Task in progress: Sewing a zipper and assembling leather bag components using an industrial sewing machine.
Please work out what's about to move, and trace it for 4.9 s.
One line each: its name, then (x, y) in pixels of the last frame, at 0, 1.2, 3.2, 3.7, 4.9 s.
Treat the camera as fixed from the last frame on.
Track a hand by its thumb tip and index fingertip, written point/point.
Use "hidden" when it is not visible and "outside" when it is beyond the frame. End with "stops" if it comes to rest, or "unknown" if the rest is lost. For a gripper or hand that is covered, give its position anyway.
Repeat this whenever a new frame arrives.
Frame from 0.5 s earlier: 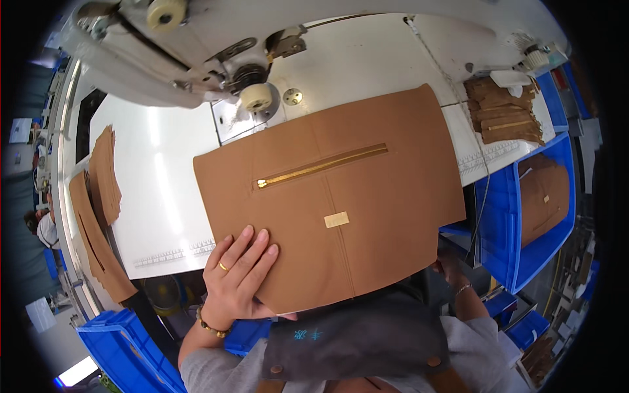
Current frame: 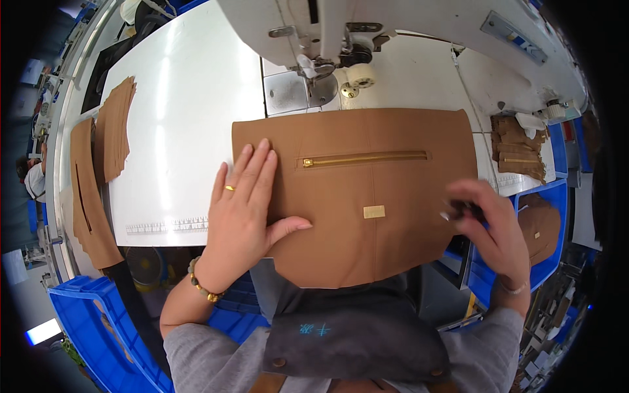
brown leather bag panel with gold zipper: (372, 193) (317, 196) (372, 212) stops
small metal thread snips: (462, 210) (415, 161) (365, 134) (367, 139) (362, 143)
left hand: (306, 223)/(272, 153) (263, 249)/(221, 202) unknown
right hand: (450, 230)/(453, 191) (408, 172)/(407, 132) (375, 145)/(377, 131) (378, 149)/(385, 136) (371, 152)/(380, 141)

